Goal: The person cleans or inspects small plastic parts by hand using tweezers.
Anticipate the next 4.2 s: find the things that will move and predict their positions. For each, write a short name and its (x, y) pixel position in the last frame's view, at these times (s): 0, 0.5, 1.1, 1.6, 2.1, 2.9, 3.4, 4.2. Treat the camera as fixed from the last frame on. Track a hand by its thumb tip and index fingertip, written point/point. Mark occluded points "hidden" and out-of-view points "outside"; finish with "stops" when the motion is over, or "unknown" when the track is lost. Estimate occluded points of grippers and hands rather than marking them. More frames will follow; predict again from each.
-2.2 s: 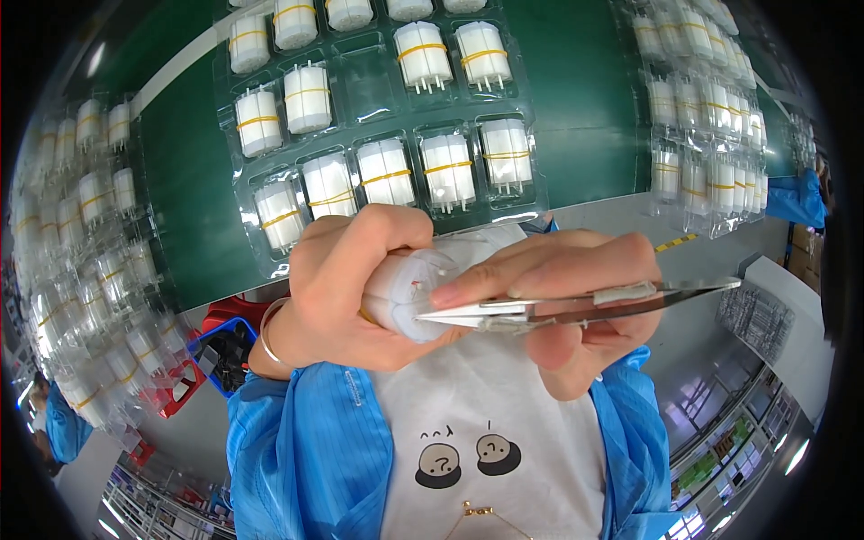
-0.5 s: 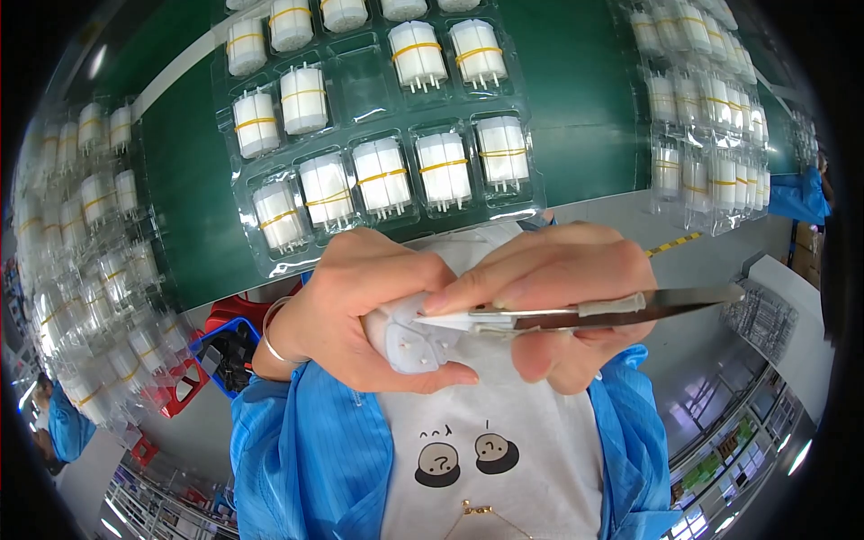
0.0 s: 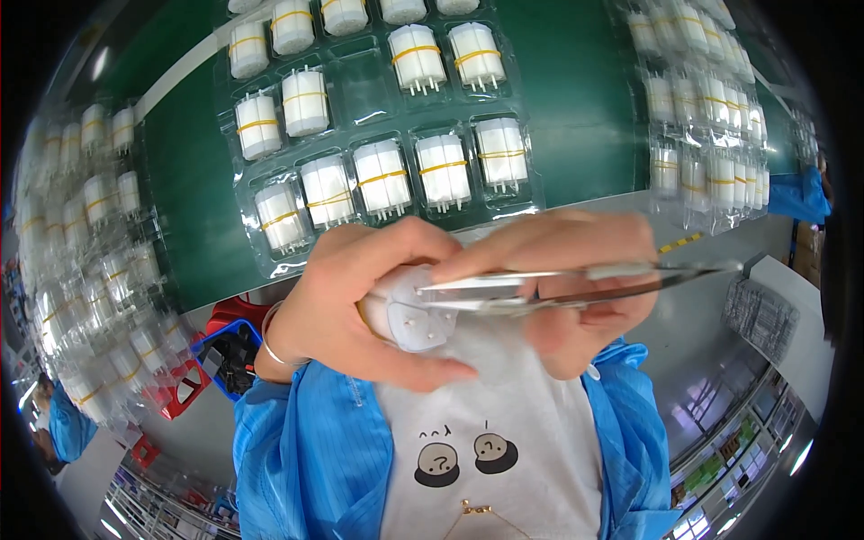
metal tweezers with white tips: (578, 285) (574, 296) (579, 307) (577, 283) (573, 314) (574, 312) (578, 325) (582, 312)
white plastic parts bundle with yellow band: (408, 306) (404, 297) (413, 292) (410, 292) (417, 338) (426, 333) (417, 317) (421, 318)
left hand: (460, 345)/(451, 285) (475, 351)/(428, 257) (461, 311)/(435, 245) (459, 325)/(449, 263) (444, 406)/(459, 339) (434, 416)/(470, 348) (443, 405)/(467, 329) (448, 406)/(482, 325)
right hand: (502, 352)/(485, 266) (550, 383)/(521, 272) (538, 353)/(495, 297) (495, 328)/(485, 277) (508, 354)/(475, 323) (488, 375)/(467, 302) (562, 408)/(507, 305) (572, 388)/(510, 300)

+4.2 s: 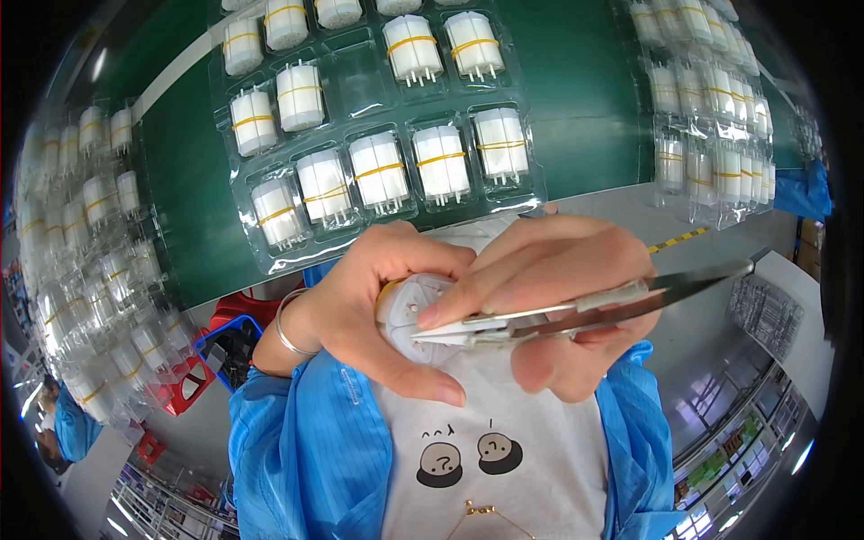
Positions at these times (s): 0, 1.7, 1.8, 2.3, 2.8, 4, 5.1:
white plastic parts bundle with yellow band: (417, 315) (422, 309) (426, 312) (421, 316) (423, 314) (420, 279) (417, 275)
left hand: (445, 405)/(480, 322) (465, 392)/(471, 316) (473, 382)/(475, 311) (489, 348)/(471, 284) (485, 344)/(472, 285) (457, 322)/(450, 236) (438, 299)/(440, 239)
right hand: (571, 393)/(507, 297) (566, 387)/(525, 278) (569, 390)/(535, 274) (537, 398)/(489, 309) (519, 376)/(481, 306) (568, 394)/(551, 272) (474, 334)/(479, 272)

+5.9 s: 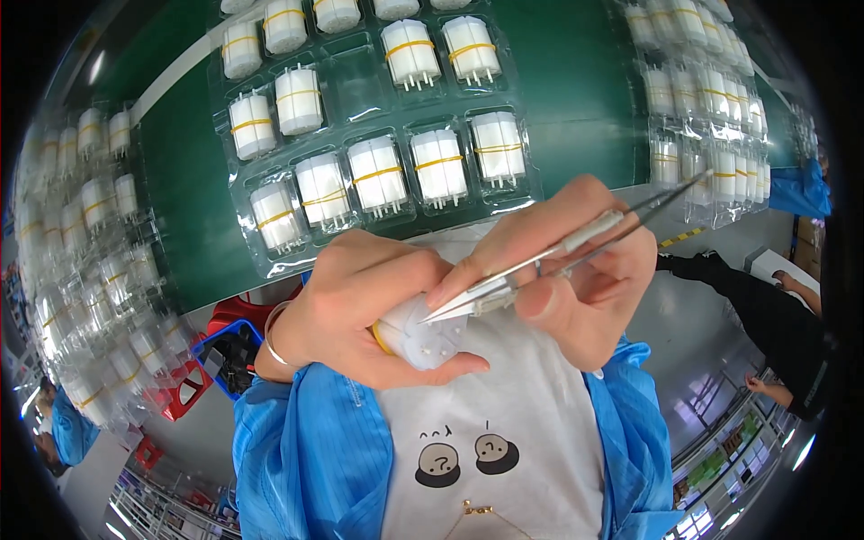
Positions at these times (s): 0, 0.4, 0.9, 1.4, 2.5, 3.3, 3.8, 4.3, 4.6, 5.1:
metal tweezers with white tips: (570, 254) (583, 299) (613, 293) (625, 269) (626, 135) (602, 181) (627, 128) (621, 165) (553, 224) (477, 295)
white plastic parts bundle with yellow band: (417, 329) (413, 333) (409, 326) (411, 305) (384, 162) (357, 173) (359, 86) stops
white plastic parts bundle with yellow band: (410, 51) (410, 51) (410, 51) (410, 51) (410, 51) (410, 51) (410, 51) (346, 139) (319, 248) (344, 283)
left hand: (471, 360)/(447, 302) (469, 375)/(455, 310) (461, 373)/(451, 301) (446, 377)/(469, 270) (415, 292)/(409, 105) (414, 276)/(373, 123) (428, 101)/(403, 17) (328, 370)/(304, 83) (368, 316)/(368, 198) (417, 320)/(381, 265)
right hand: (545, 332)/(511, 242) (547, 378)/(475, 300) (601, 388)/(497, 270) (650, 361)/(580, 239) (618, 158)/(599, 111) (597, 202)/(573, 159) (625, 139)/(597, 109) (624, 180)/(593, 140) (499, 261)/(517, 195) (447, 395)/(441, 262)

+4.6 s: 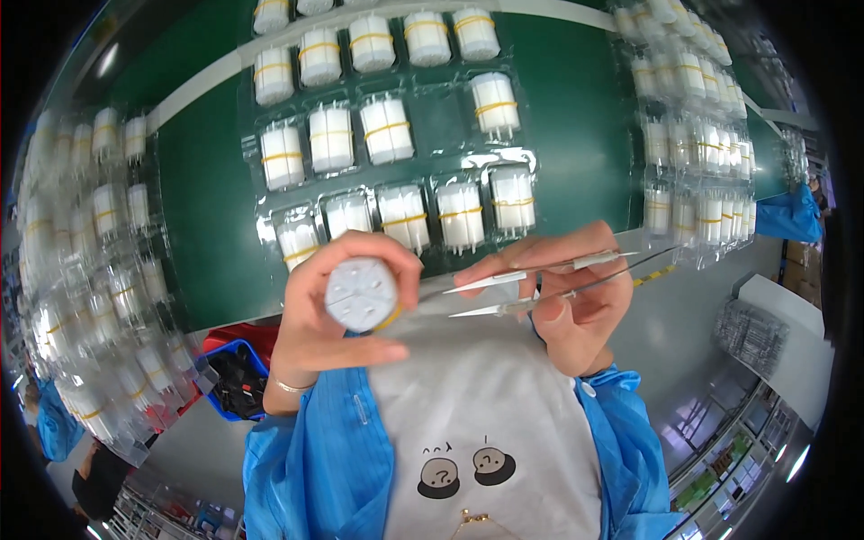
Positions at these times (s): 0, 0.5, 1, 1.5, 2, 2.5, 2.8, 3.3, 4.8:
metal tweezers with white tips: (560, 281) (505, 343) (527, 361) (541, 343) (550, 336) (555, 342) (568, 306) (546, 330) (578, 324)
white plastic parts bundle with yellow band: (363, 294) (382, 322) (410, 329) (417, 326) (420, 341) (424, 348) (422, 316) (417, 324) (430, 327)
left hand: (397, 352)/(401, 248) (437, 356)/(409, 307) (435, 330)/(427, 299) (457, 345)/(435, 294) (459, 345)/(450, 314) (462, 365)/(446, 331) (466, 349)/(449, 289) (453, 332)/(428, 280) (471, 346)/(461, 293)
right hand: (515, 311)/(532, 255) (478, 420)/(475, 316) (475, 430)/(478, 332) (484, 385)/(484, 332) (488, 380)/(500, 318) (469, 373)/(473, 326) (512, 355)/(513, 283) (516, 394)/(502, 309) (532, 380)/(529, 292)

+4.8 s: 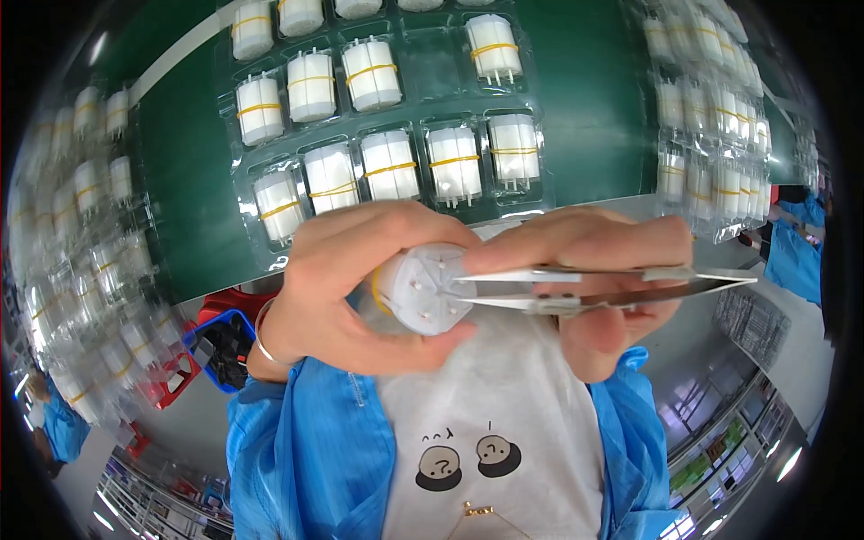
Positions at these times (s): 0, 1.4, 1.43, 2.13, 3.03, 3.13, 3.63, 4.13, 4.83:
metal tweezers with white tips: (605, 288) (587, 316) (585, 313) (620, 335) (590, 330) (588, 313) (580, 296) (572, 311) (579, 301)
white plastic parts bundle with yellow band: (423, 288) (417, 332) (417, 333) (424, 288) (426, 272) (418, 283) (413, 316) (420, 283) (407, 287)
left hand: (471, 311)/(460, 247) (467, 356)/(455, 305) (466, 357)/(454, 307) (467, 316)/(465, 244) (466, 296)/(439, 227) (462, 287)/(450, 238) (472, 332)/(443, 288) (465, 314)/(446, 273) (466, 311)/(426, 229)
right hand: (546, 357)/(544, 245) (541, 404)/(507, 311) (541, 401)/(505, 313) (599, 444)/(567, 298) (498, 366)/(514, 280) (486, 353)/(498, 277) (519, 385)/(506, 265) (470, 329)/(483, 268) (543, 395)/(525, 272)

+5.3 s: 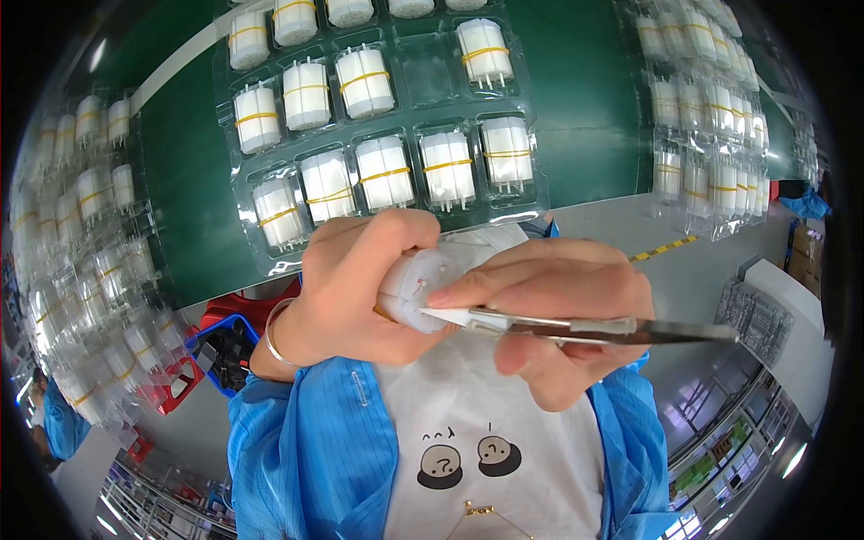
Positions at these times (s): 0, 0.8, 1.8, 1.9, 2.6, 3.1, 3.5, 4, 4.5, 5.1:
metal tweezers with white tips: (578, 328) (572, 274) (570, 277) (571, 262) (621, 150) (598, 126) (588, 121) (590, 119) (542, 137) (407, 193)
white plastic parts bundle with yellow band: (416, 289) (418, 312) (421, 294) (416, 296) (403, 135) (425, 71) (435, 68) stops
white plastic parts bundle with yellow band: (485, 51) (485, 51) (485, 51) (485, 51) (485, 51) (485, 51) (485, 51) (361, 110) (333, 237) (330, 234)
left hand: (458, 294)/(430, 243) (473, 360)/(442, 294) (466, 337)/(438, 283) (465, 334)/(439, 281) (458, 160)/(423, 86) (462, 103)/(457, 35) (481, 101)/(461, 30) (292, 209)/(323, 25) (399, 266)/(386, 217) (400, 256)/(413, 184)
right hand: (492, 382)/(496, 301) (481, 311)/(490, 257) (476, 298)/(481, 267) (486, 295)/(488, 257) (614, 144)/(599, 136) (591, 119)/(580, 118) (580, 116)/(574, 114) (579, 114)/(574, 110) (504, 149)/(507, 138) (398, 246)/(400, 189)

